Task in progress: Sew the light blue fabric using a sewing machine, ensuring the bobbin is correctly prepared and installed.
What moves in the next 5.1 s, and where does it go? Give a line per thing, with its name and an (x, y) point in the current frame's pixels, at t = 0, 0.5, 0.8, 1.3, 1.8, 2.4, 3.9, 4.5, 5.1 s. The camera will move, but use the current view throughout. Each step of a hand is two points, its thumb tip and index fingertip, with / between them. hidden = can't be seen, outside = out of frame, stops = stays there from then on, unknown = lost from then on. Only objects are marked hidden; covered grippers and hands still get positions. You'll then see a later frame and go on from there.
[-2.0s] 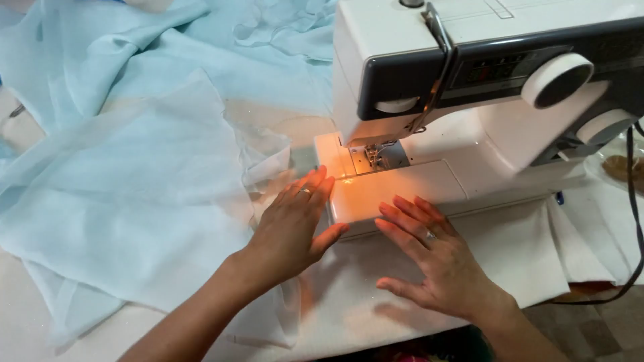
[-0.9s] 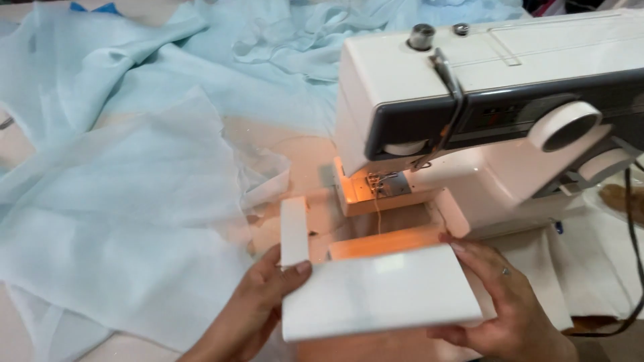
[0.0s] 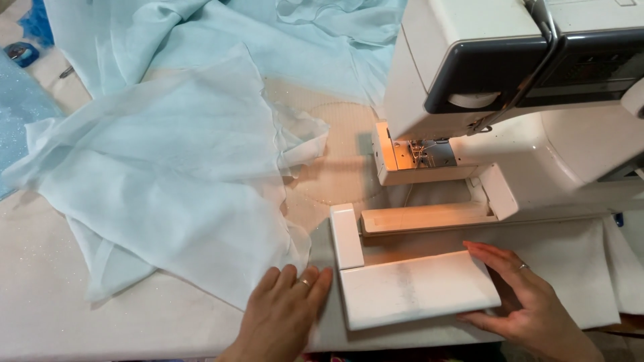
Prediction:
white sewing machine accessory box: (418, 289) (402, 275) (418, 285) stops
white hinged bobbin compartment cover: (428, 176) (428, 176) (430, 179) (431, 190) stops
metal bobbin case: hidden hidden hidden hidden hidden hidden (435, 245) (432, 240) (388, 215)
left hand: (312, 300)/(325, 269) (379, 207)/(378, 165) (410, 215)/(392, 171) (381, 210)/(392, 196) (423, 212)/(412, 206) (413, 187)/(403, 206) (442, 261)/(443, 242) (439, 250)/(430, 239) (390, 222)/(387, 215)
right hand: (464, 320)/(470, 251) (437, 318)/(452, 244) (435, 254)/(424, 223) (551, 217)/(569, 184) (525, 246)/(530, 221) (468, 235)/(462, 213) (451, 255)/(431, 229) (450, 262)/(449, 234) (420, 263)/(428, 237)

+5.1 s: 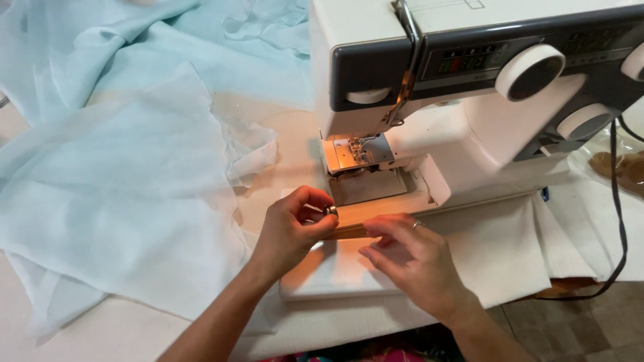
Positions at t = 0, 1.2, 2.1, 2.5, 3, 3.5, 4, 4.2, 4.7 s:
white sewing machine accessory box: (344, 267) (344, 267) (364, 271) (368, 271) (340, 271) (333, 270) (334, 256) (333, 255) (348, 254)
metal bobbin case: (331, 212) (260, 167) (297, 178) stops
bobbin with green thread: hidden (326, 238) (591, 211) (552, 202) (471, 228) stops
left hand: (333, 219)/(330, 212) (260, 169)/(263, 156) (352, 339)/(344, 255) (349, 262)/(336, 264) (300, 274)/(296, 219) (273, 267)/(271, 257) (281, 255)/(273, 243) (280, 259)/(267, 247) (335, 273)/(329, 272)
right hand: (363, 254)/(367, 229) (327, 245)/(321, 236) (594, 218)/(596, 200) (561, 212)/(557, 194) (476, 235)/(484, 212) (361, 263)/(361, 253) (343, 259)/(351, 249) (347, 259)/(351, 252) (378, 269)/(391, 270)

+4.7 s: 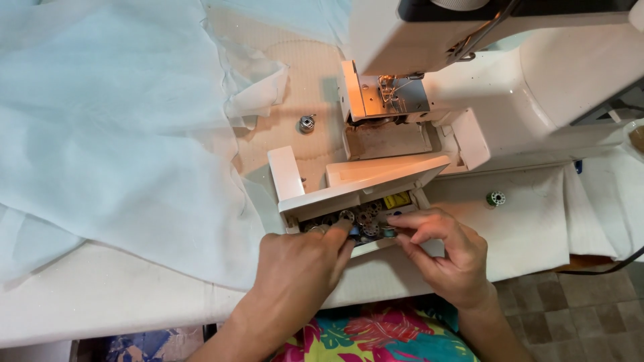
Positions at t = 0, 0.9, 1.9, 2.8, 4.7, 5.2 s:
bobbin with light blue thread: (353, 231) (353, 239) (314, 272) (230, 215) stops
bobbin with teal thread: (388, 232) (400, 225) (384, 224) (379, 224) (394, 221) hidden
left hand: (348, 238)/(340, 236) (343, 246)/(344, 235) (308, 280)/(303, 272) (225, 228)/(219, 222) (230, 230)/(223, 218) (225, 231)/(220, 221)
right hand: (399, 238)/(415, 241) (407, 233)/(420, 227) (391, 232)/(398, 227) (387, 234)/(390, 232) (399, 228)/(401, 227) unknown

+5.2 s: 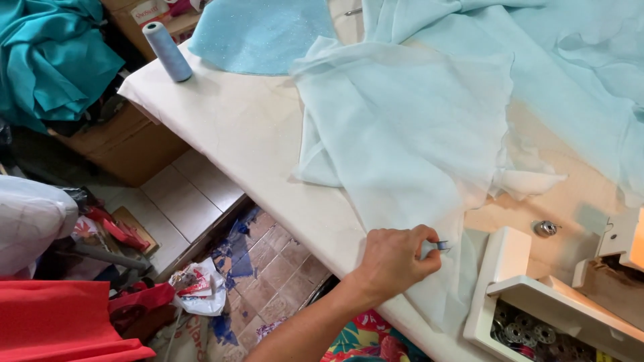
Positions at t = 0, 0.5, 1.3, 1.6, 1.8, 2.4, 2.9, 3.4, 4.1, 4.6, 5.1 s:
bobbin with light blue thread: (443, 245) (441, 244) (430, 236) (435, 240) stops
left hand: (434, 253)/(431, 243) (434, 252)/(432, 240) (426, 239)/(430, 234) (438, 248)/(438, 240) (496, 304)/(498, 297) (473, 315)/(491, 324) (473, 313)/(492, 319) (525, 313)/(523, 307) (490, 352)/(507, 309) (487, 347)/(491, 302) (494, 341)/(491, 291)

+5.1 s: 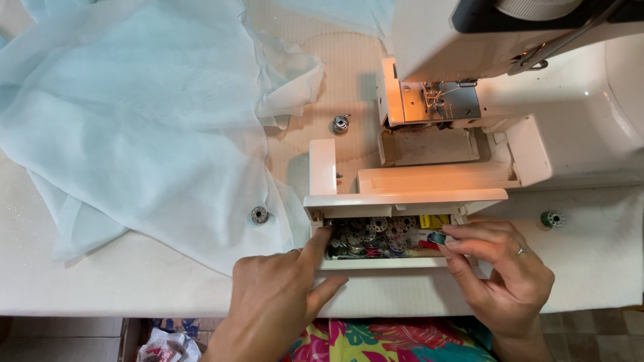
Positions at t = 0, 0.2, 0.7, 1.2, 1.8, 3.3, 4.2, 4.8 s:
bobbin with teal thread: (438, 238) (437, 238) (439, 237) (441, 236) (452, 235) (454, 233) (446, 235) (419, 224)
left hand: (344, 277)/(324, 231) (353, 280)/(339, 232) (366, 275)/(347, 223) (370, 277)/(357, 219) (372, 290)/(357, 257) (377, 253)/(408, 221) (349, 248)/(364, 244) (351, 255)/(328, 258)
right hand: (443, 248)/(452, 249) (445, 248)/(454, 251) (446, 248)/(454, 249) (448, 248)/(456, 248) (454, 248)/(476, 233) (461, 246)/(481, 228) (453, 247)/(471, 234) (425, 233)/(448, 220)

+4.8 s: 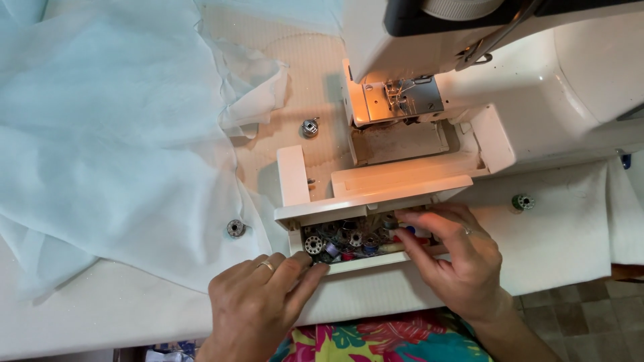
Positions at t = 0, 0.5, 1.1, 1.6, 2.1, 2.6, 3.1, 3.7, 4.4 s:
white sewing machine accessory box: (367, 229) (366, 231) (367, 229) (365, 230) (370, 233) (372, 235) (375, 236) (371, 241) (444, 292)
bobbin with green thread: (523, 202) (523, 202) (518, 205) (526, 204) (519, 213) (388, 255) (388, 255) hidden hidden
bobbin with light blue thread: (235, 228) (235, 228) (235, 228) (235, 228) (235, 228) (235, 228) (235, 228) (247, 246) (268, 244)
left hand: (325, 262)/(303, 267) (342, 247)/(316, 235) (340, 228)/(324, 230) (335, 231)/(332, 230) (345, 256)/(336, 239) (320, 268)/(304, 251) (245, 250)/(218, 219) (248, 259)/(248, 238) (268, 260)/(271, 235)
right hand: (398, 231)/(417, 217) (523, 211)/(552, 198) (511, 214)/(525, 196) (519, 216)/(542, 187) (514, 224)/(529, 202) (415, 253)/(419, 232) (478, 221)/(487, 204) (414, 283)/(426, 225) (466, 313)/(452, 247)

